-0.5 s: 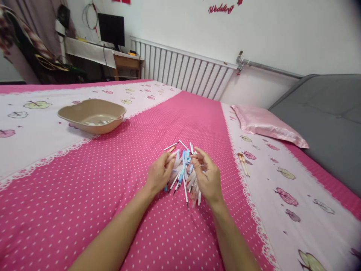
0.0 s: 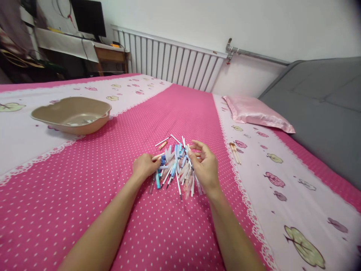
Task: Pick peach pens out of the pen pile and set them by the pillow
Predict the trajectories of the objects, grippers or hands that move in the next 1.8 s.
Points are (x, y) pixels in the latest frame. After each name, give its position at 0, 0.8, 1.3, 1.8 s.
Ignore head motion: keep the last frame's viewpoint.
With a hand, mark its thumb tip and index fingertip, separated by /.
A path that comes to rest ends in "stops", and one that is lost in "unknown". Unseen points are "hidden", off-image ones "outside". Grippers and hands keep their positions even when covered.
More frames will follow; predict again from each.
pale peach pen barrel with white refill: (159, 157) hidden hidden (153, 171)
right hand: (191, 152)/(193, 141) (210, 199)/(215, 181) outside outside

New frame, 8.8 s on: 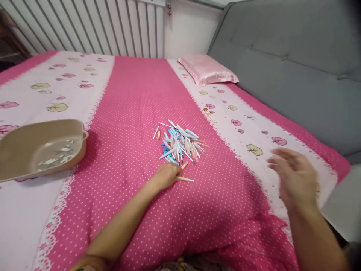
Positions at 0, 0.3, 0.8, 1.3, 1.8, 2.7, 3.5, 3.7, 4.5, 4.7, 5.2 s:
pale peach pen barrel with white refill: (184, 179) (178, 153) (176, 121) (178, 123) (182, 124) (183, 124) (183, 124) (183, 124) (184, 126) stops
peach pen top with brown end: (184, 166) (181, 170) (195, 114) (188, 105) (191, 106) (189, 108) stops
left hand: (178, 178)/(179, 180) (176, 155)/(177, 158) (175, 124)/(176, 127) (179, 125)/(181, 127) (182, 125)/(185, 127) (184, 125)/(186, 127) (183, 125)/(187, 126) (183, 125)/(187, 126) (185, 126)/(187, 129) (187, 129)/(185, 131) (185, 127)/(189, 128)

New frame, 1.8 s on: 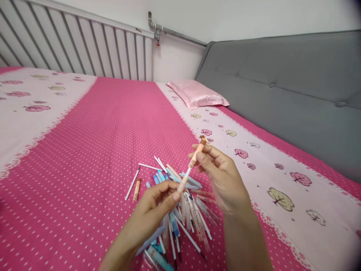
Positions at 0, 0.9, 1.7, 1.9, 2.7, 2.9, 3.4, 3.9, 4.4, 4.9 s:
pale peach pen barrel with white refill: (182, 186) (185, 189) (184, 190) (185, 190) (187, 194) (186, 196) (188, 199) (190, 201) (186, 198) (189, 198)
peach pen top with brown end: (197, 153) (196, 160) (195, 162) (194, 161) (192, 164) (191, 165) (192, 165) (194, 167) (190, 165) (191, 166)
left hand: (183, 193)/(188, 192) (187, 196)/(192, 195) (187, 195)/(192, 193) (186, 195)/(192, 192) (191, 198)/(193, 201) (194, 202)/(188, 203) (191, 201)/(198, 198) (195, 205)/(200, 202) (188, 198)/(195, 191) (192, 202)/(199, 200)
right hand: (196, 152)/(194, 147) (194, 161)/(190, 153) (193, 169)/(188, 159) (192, 172)/(187, 162) (188, 178)/(187, 167) (185, 180)/(186, 170) (194, 175)/(184, 154) (187, 185)/(184, 168) (194, 174)/(184, 155) (189, 183)/(184, 161)

